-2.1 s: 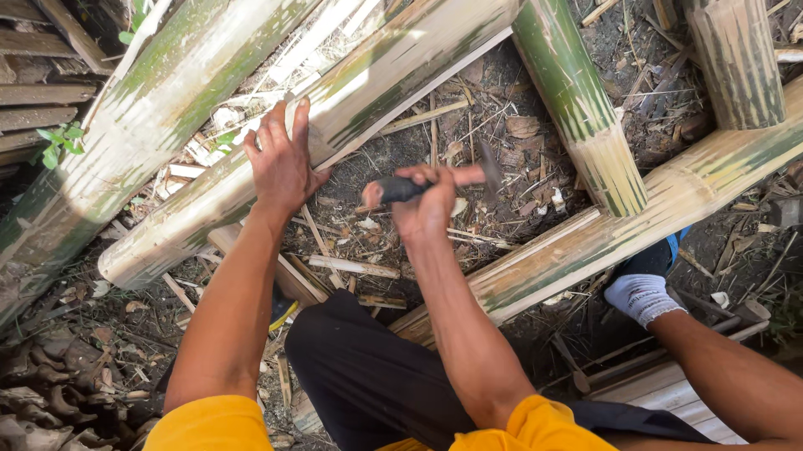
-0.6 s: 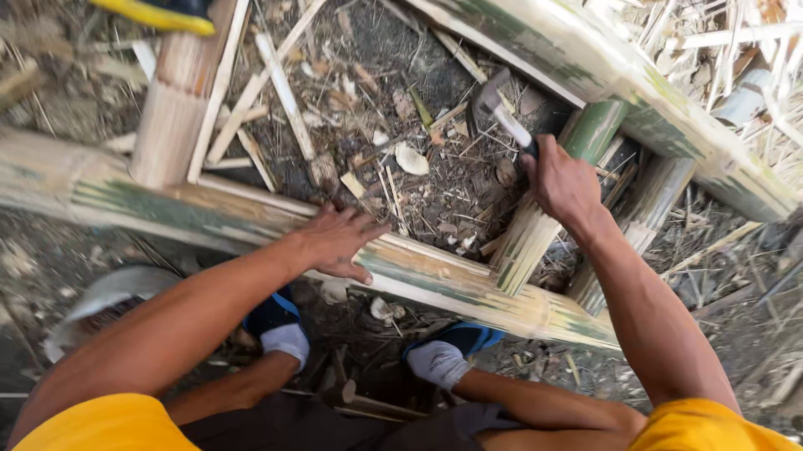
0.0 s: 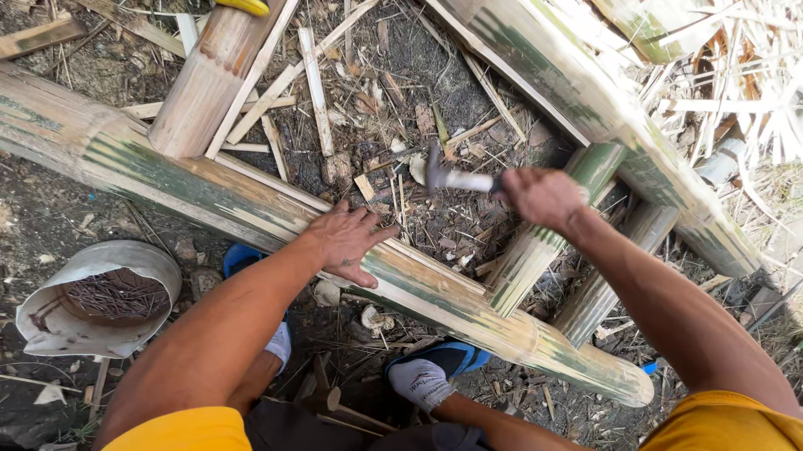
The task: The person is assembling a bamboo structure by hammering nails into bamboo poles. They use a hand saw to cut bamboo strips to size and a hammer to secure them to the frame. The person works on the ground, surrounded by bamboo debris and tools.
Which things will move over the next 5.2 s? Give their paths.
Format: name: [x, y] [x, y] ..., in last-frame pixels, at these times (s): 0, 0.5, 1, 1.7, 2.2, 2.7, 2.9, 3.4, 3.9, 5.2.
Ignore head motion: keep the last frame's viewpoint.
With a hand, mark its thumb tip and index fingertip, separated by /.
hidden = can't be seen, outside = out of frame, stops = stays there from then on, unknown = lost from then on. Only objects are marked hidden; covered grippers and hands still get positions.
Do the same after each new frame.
claw hammer with black grip: [477, 183] [508, 153] [474, 204] [489, 201] [498, 138] [437, 139] [416, 149] [412, 102] [418, 162] [408, 159]
left hand: [373, 289]/[391, 227] [378, 288]/[392, 226] [383, 283]/[396, 220] [387, 281]/[400, 218] [385, 281]/[399, 219] [389, 279]/[400, 216] [387, 279]/[399, 217] [391, 277]/[402, 216] [336, 265]/[353, 191] [329, 260]/[333, 184]
right hand: [498, 191]/[521, 190] [515, 172]/[539, 187] [510, 188]/[528, 191] [514, 183]/[545, 177] [518, 158]/[543, 164] [455, 162]/[477, 159] [445, 142]/[469, 134] [436, 121]/[469, 119] [438, 170]/[463, 162] [439, 133]/[469, 133]

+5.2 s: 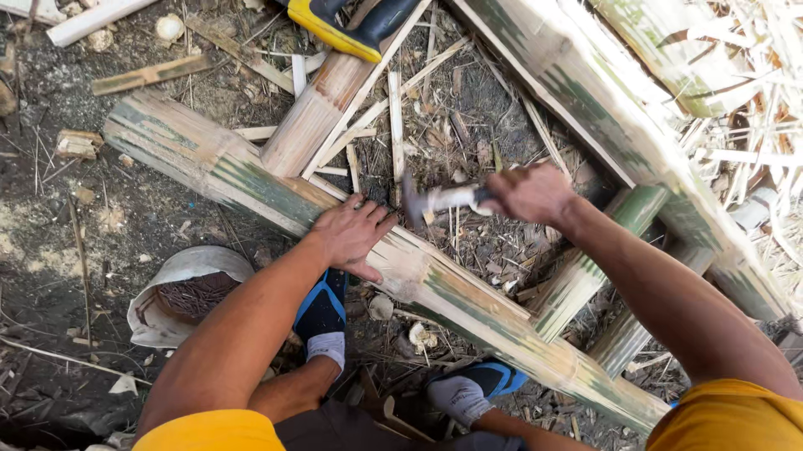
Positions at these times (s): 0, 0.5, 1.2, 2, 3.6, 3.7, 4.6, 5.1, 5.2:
claw hammer with black grip: [458, 197] [451, 193] [446, 157] [456, 183] stops
hand saw with yellow and black handle: [333, 23] [333, 23] [333, 23] [570, 138] [604, 291] stops
thin green bamboo strip: hidden hidden hidden [244, 18] [556, 258] [562, 248] [584, 247] [592, 246] [594, 246]
left hand: [381, 283]/[389, 213] [384, 283]/[392, 213] [208, 47]/[216, 29] [206, 52]/[224, 42] [573, 242]/[566, 231] [572, 242]/[566, 233] [586, 236]/[582, 217] [592, 234]/[591, 216] [594, 234]/[593, 216]
right hand: [497, 178]/[519, 180] [481, 186]/[501, 184] [445, 151]/[462, 133] [558, 220]/[569, 222] unknown

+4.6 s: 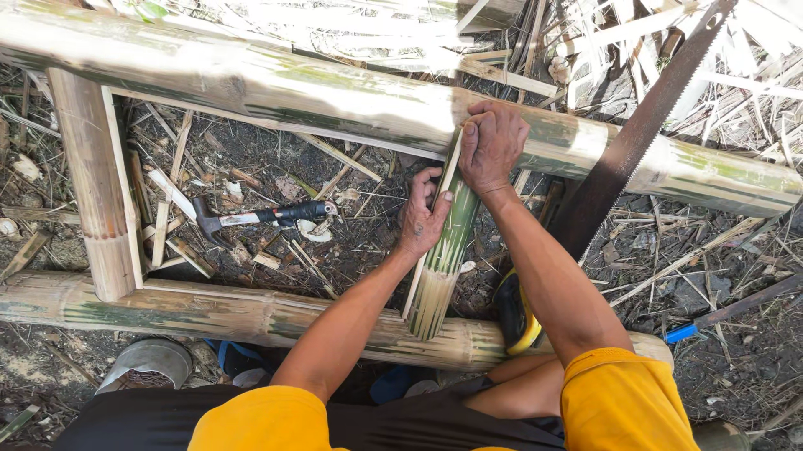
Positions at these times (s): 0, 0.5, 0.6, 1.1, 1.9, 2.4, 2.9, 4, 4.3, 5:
hand saw with yellow and black handle: [605, 182] [605, 182] [605, 182] [605, 182] [607, 200] [258, 240] [282, 251] [199, 241] [284, 248] [187, 241]
thin green bamboo strip: [433, 219] [437, 217] [439, 216] [339, 235] [68, 386] [85, 360] [92, 350] [94, 346] [99, 337] [93, 343]
left hand: [448, 193]/[436, 170] [451, 191]/[443, 167] [453, 189]/[444, 166] [353, 206]/[346, 187] [72, 350]/[50, 333] [78, 337]/[55, 328] [86, 326]/[64, 319] [64, 325]/[78, 319] [67, 320]/[72, 311] [57, 327]/[74, 316]
right hand: [467, 122]/[472, 122] [472, 118]/[475, 122] [473, 117]/[475, 120] [505, 209]/[511, 206] [438, 373]/[446, 374] [169, 423]/[172, 416] [180, 436]/[170, 429] [146, 401]/[135, 390] [185, 428]/[179, 415] [147, 386]/[131, 374]

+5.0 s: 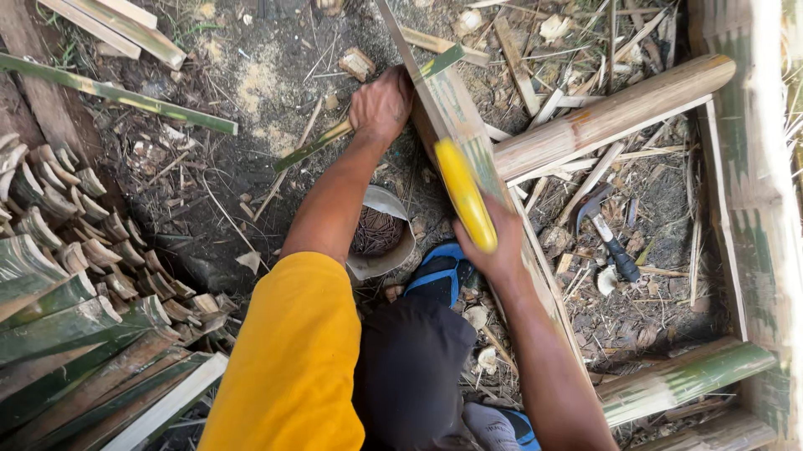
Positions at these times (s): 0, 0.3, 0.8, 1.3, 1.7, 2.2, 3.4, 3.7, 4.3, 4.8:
hand saw with yellow and black handle: [437, 132] [487, 244] [479, 228] [471, 155] [482, 200] [480, 254] [484, 180] [481, 192] [465, 209] [480, 240]
thin green bamboo strip: [369, 109] [367, 113] [369, 110] [352, 116] [359, 120] [362, 124] [290, 92] [308, 93] [366, 128] [371, 124]
left hand: [397, 75]/[397, 80] [395, 75]/[399, 80] [392, 70]/[397, 92] [390, 64]/[392, 68] [402, 83]/[397, 64] [402, 89]/[402, 92] [284, 37]/[295, 39] [270, 75]/[275, 71] [392, 97]/[389, 91] [415, 84]/[408, 92]
right hand: [466, 238]/[477, 219] [505, 327]/[514, 313] [504, 315]/[515, 283] [490, 234]/[502, 233] [494, 286]/[504, 283] [498, 338]/[508, 316] [513, 277]/[511, 277] [495, 287]/[501, 283] [482, 302]/[497, 297] [494, 317]/[505, 295]

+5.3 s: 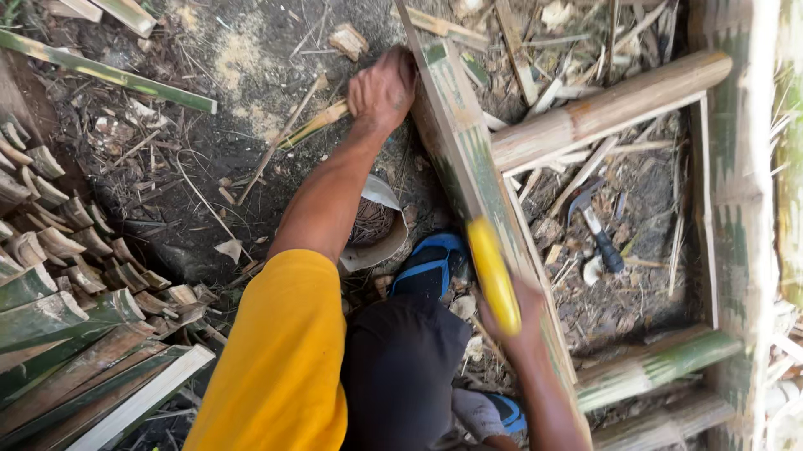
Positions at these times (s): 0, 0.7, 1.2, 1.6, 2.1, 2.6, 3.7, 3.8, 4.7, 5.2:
claw hammer with black grip: [593, 225] [593, 225] [593, 225] [593, 225] [593, 225] [593, 225] [578, 300] [556, 308] [543, 377] [541, 407]
hand saw with yellow and black handle: [467, 200] [541, 164] [474, 180] [472, 243] [472, 240] [576, 109] [618, 188] stops
thin green bamboo strip: [363, 98] [360, 111] [431, 69] [423, 67] [423, 64] [438, 73] [541, 329] [552, 340] outside outside
left hand: [396, 58]/[397, 58] [371, 73]/[369, 62] [415, 67]/[397, 95] [415, 64]/[384, 98] [414, 61]/[394, 89] [406, 84]/[382, 83] [502, 318]/[522, 313] [506, 307]/[524, 296] [334, 199]/[332, 195] [462, 277]/[464, 271]
right hand: [475, 277]/[483, 260] [532, 237]/[545, 237] [487, 270]/[494, 269] [483, 321]/[486, 309] [485, 306]/[486, 289] [558, 187]/[570, 184] [563, 320]/[571, 322] [542, 329]/[549, 323] [529, 391]/[544, 382] [531, 419]/[544, 413]

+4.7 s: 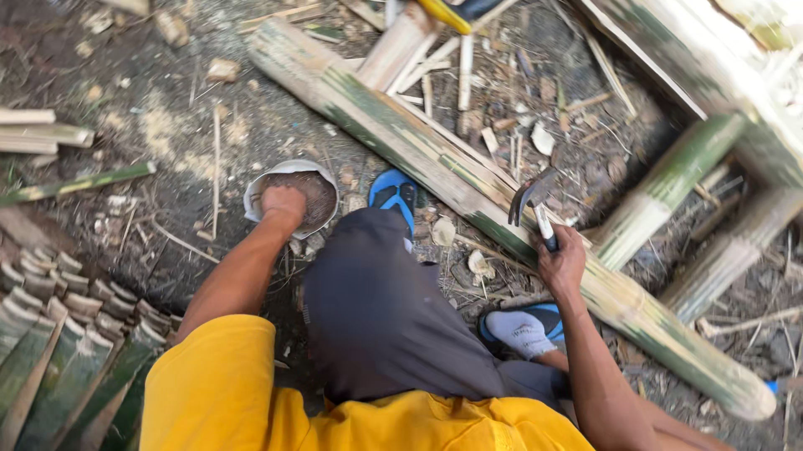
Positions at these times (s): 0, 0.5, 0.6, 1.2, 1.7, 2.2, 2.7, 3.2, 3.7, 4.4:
claw hammer with black grip: [543, 222] [570, 251] [568, 254] [580, 236] [554, 241] [532, 226] [524, 184] [494, 168] [491, 171] [534, 184]
left hand: [294, 203]/[294, 204] [380, 176]/[383, 172] [439, 176]/[447, 174] [492, 196]/[494, 191] [492, 196]/[492, 192] [489, 196]/[490, 191] [358, 166]/[360, 163] [296, 198]/[297, 201] [295, 204]/[298, 203] [380, 122]/[383, 121]
right hand: [538, 241]/[547, 226] [560, 264]/[570, 252] [560, 266]/[570, 253] [562, 264]/[573, 239] [539, 265]/[546, 243] [524, 256]/[538, 243] [513, 209]/[523, 208] [488, 195]/[495, 190] [487, 200]/[495, 198] [513, 204]/[522, 205]

